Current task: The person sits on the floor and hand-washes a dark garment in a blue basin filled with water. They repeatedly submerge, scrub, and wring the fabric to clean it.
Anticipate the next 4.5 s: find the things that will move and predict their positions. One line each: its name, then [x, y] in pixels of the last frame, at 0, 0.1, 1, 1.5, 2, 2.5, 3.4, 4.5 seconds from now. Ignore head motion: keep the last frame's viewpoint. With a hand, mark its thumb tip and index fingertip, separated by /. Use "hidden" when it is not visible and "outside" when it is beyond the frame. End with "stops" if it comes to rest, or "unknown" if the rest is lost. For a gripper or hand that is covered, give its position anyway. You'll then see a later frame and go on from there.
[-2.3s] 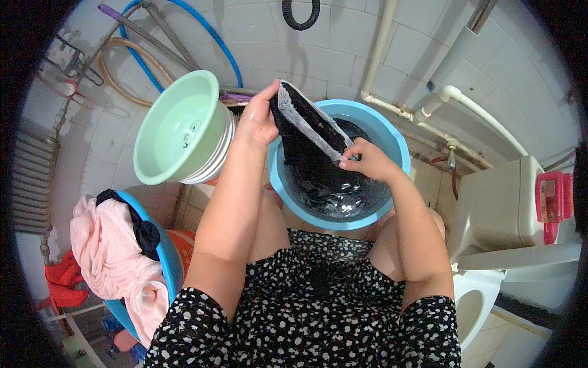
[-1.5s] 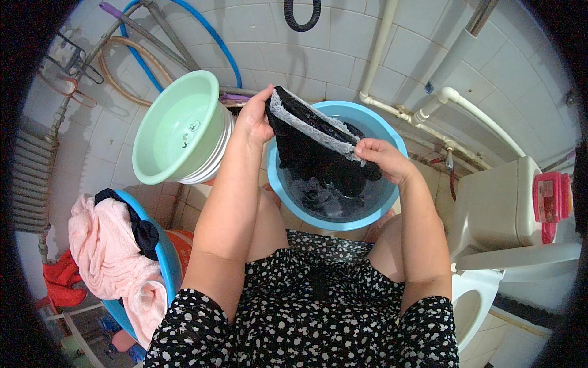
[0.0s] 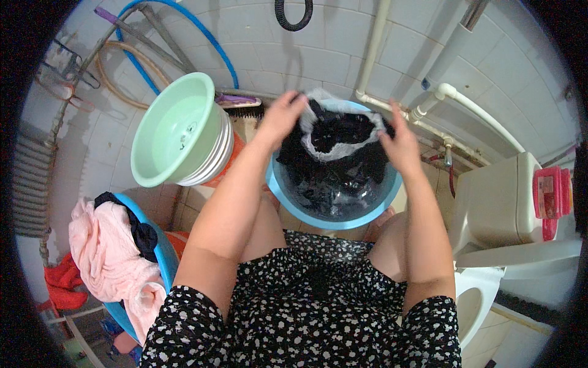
black garment with grey lace trim: [334, 145] [336, 161] [337, 156] [375, 58] [332, 153] [331, 167] [336, 156] [349, 143]
left hand: [306, 97]/[304, 97] [327, 138]/[324, 131] [337, 121]/[340, 117] unknown
right hand: [383, 132]/[391, 104] [366, 154]/[359, 144] [365, 128]/[374, 101] [327, 157]/[340, 112] [368, 146]/[378, 130] [351, 163]/[348, 145] [352, 148]/[352, 133] [390, 138]/[377, 111]

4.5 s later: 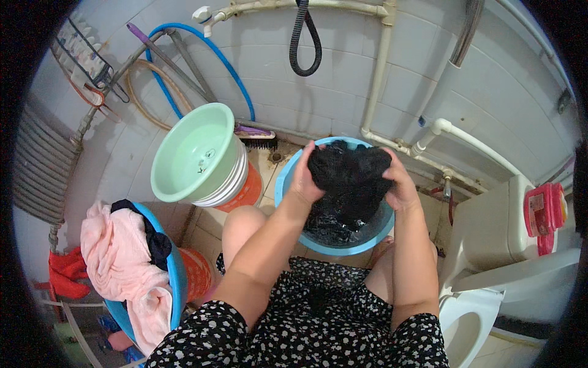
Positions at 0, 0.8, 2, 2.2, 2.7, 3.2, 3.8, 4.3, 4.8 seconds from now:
black garment with grey lace trim: [349, 177] [355, 185] [330, 175] [332, 182] [344, 186] [337, 192] [352, 167] [336, 169] [357, 183]
left hand: [312, 141]/[328, 144] [354, 164]/[355, 165] [324, 141]/[335, 150] [326, 156]/[334, 158] [324, 161]/[315, 158] [323, 167]/[316, 164] [315, 144]/[344, 145] [324, 134]/[334, 138] [347, 157]/[353, 163]
right hand: [385, 172]/[374, 148] [370, 148]/[373, 154] [325, 188]/[334, 183] [336, 168]/[342, 170] [378, 163]/[385, 165] [348, 200]/[353, 185] [372, 161]/[369, 136] [322, 186]/[343, 159] [360, 148]/[360, 155]

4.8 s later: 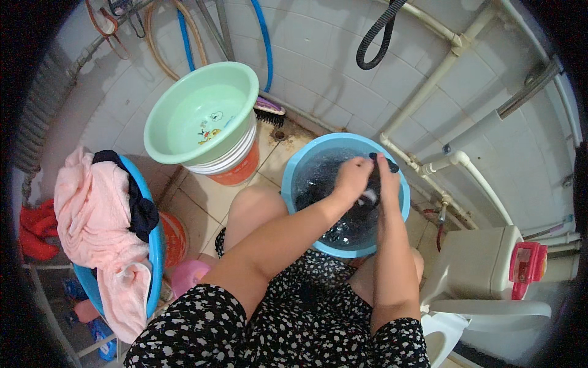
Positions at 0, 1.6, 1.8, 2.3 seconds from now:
black garment with grey lace trim: [369, 189] [366, 177] [369, 188] [366, 196]
left hand: [369, 161]/[372, 168] [359, 150]/[364, 154] [365, 155]/[361, 155] [350, 190]/[360, 153]
right hand: [382, 156]/[378, 161] [371, 163]/[372, 168] [383, 160]/[386, 165] [377, 182]/[382, 162]

